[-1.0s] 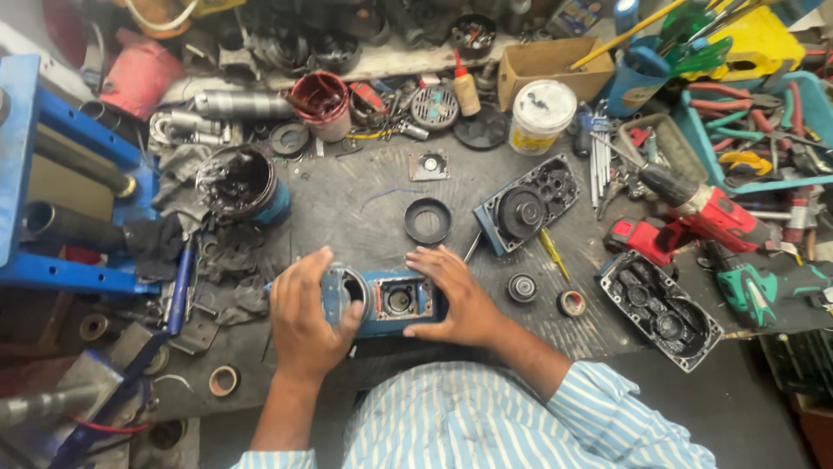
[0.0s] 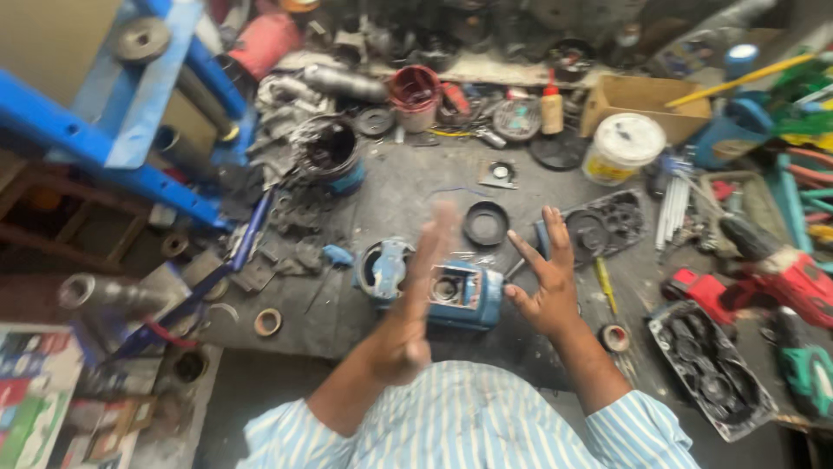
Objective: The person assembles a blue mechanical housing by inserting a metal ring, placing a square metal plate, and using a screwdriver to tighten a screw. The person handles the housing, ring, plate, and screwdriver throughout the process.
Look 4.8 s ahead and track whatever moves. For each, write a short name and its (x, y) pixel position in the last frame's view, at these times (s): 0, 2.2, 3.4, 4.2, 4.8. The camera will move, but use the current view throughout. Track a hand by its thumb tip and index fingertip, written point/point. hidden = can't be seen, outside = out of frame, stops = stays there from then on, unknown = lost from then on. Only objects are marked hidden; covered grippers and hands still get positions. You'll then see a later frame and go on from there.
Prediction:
orange-handled screwdriver: hidden hidden (472, 268) (461, 276) (429, 366)
left hand: (423, 336)/(459, 258) (436, 247)/(418, 204) (444, 289)/(448, 274) (438, 297)/(450, 277) (406, 367)/(409, 361)
right hand: (495, 286)/(509, 232) outside (485, 255)/(465, 266) (479, 263)/(459, 260) (447, 403)/(455, 376)

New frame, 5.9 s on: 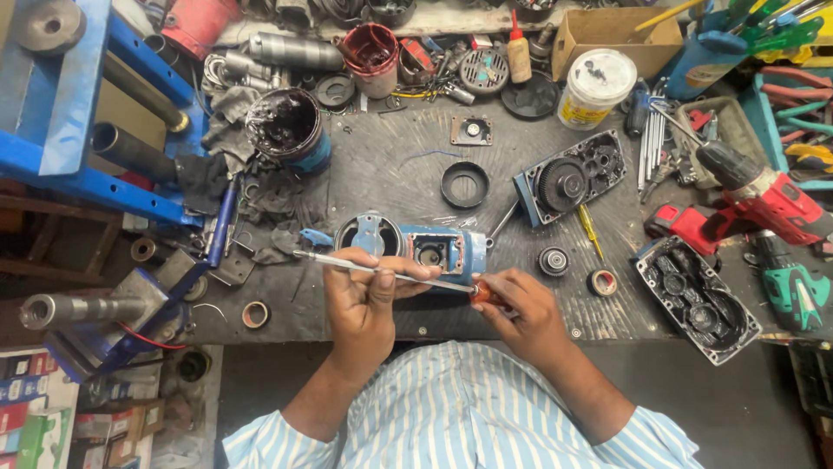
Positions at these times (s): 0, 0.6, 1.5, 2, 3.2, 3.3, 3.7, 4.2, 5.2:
orange-handled screwdriver: (436, 283) (447, 259) (442, 206) (435, 207) (435, 212) (439, 213) (437, 208) (446, 216) (443, 213)
left hand: (384, 270)/(375, 259) (429, 246)/(417, 225) (431, 245)/(428, 227) (436, 244)/(425, 232) (424, 236)/(424, 235) (422, 235)/(422, 235) (437, 244)/(424, 238) (434, 251)/(442, 224) (442, 245)/(438, 227)
right hand: (480, 312)/(479, 284) (486, 295)/(477, 280) (457, 169)/(425, 192) (440, 174)/(416, 191) (434, 171)/(422, 181) (439, 174)/(427, 187) (443, 173)/(426, 194) (444, 172)/(442, 215) (435, 232)/(434, 218)

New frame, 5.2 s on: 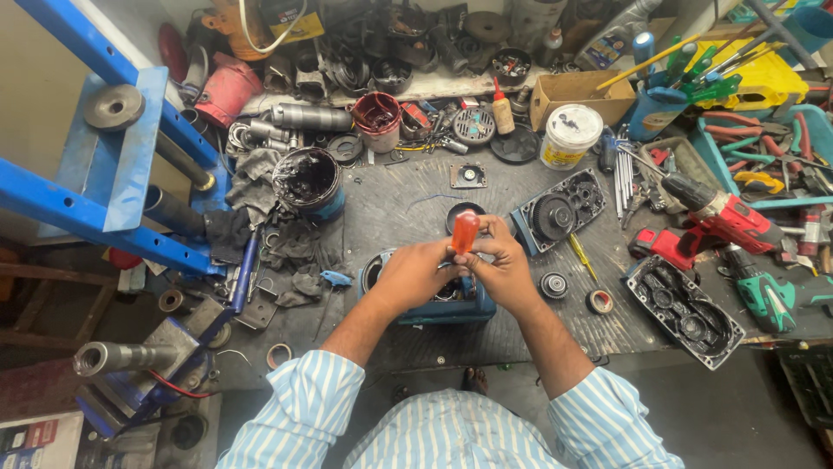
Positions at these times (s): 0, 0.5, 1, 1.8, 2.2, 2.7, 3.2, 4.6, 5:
orange-handled screwdriver: (463, 244) (467, 236) (475, 241) (474, 237) (466, 241) (469, 235) (472, 233) (410, 219) (382, 216)
left hand: (465, 271)/(460, 257) (462, 266)/(454, 258) (460, 271)/(461, 256) (461, 271)/(462, 257) (462, 269)/(463, 249) (462, 266)/(463, 255) (463, 268)/(464, 255) (451, 248)/(444, 243) (436, 238)/(432, 236)

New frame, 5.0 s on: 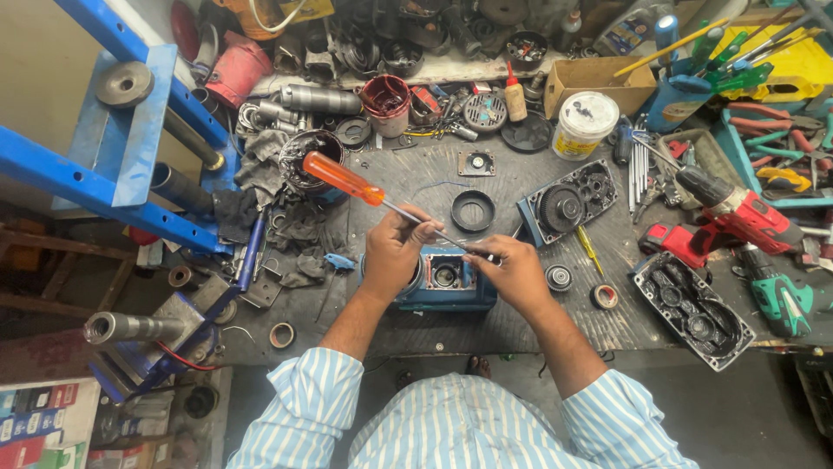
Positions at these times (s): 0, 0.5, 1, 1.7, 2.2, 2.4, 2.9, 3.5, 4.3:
orange-handled screwdriver: (380, 199) (374, 196) (377, 189) (399, 208) (406, 203) (386, 202) (366, 193) stops
left hand: (434, 224)/(430, 222) (426, 209)/(424, 209) (428, 203)/(424, 203) (439, 218)/(441, 219) (444, 224)/(446, 227) (428, 214)/(435, 222) (409, 203)/(419, 208) stops
right hand: (466, 260)/(466, 243) (490, 166)/(495, 161) (492, 171)/(492, 166) (488, 177)/(494, 168) (490, 180)/(496, 170) (492, 177)/(494, 170) (490, 173)/(491, 165) (490, 178)/(488, 168) (501, 138)/(502, 131)

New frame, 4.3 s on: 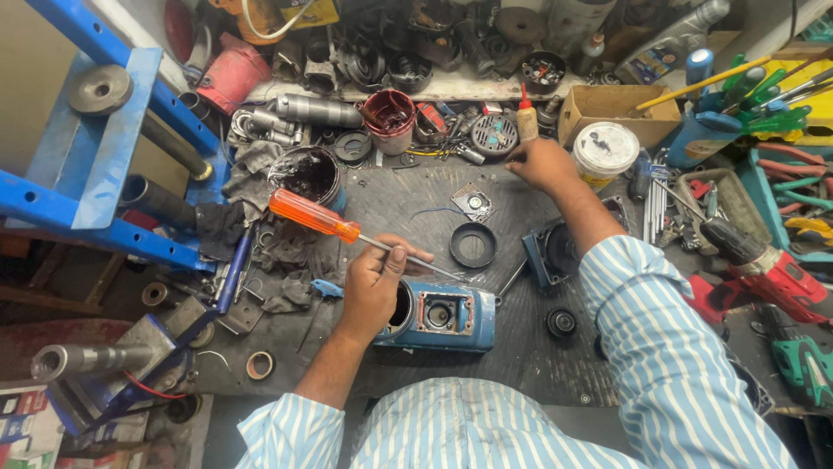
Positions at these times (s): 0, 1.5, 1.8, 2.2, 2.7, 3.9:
orange-handled screwdriver: (354, 234) (353, 233) (353, 234) (366, 233) (414, 286) (435, 281)
left hand: (403, 246)/(413, 253) (400, 246)/(412, 251) (401, 247)/(412, 251) (416, 251)/(417, 257) (440, 299)/(433, 294) (440, 299)/(427, 302)
right hand: (508, 169)/(510, 160) (529, 180)/(537, 171) (526, 182)/(524, 172) (495, 156)/(496, 138) (469, 248)/(409, 229) (436, 252)/(425, 275)

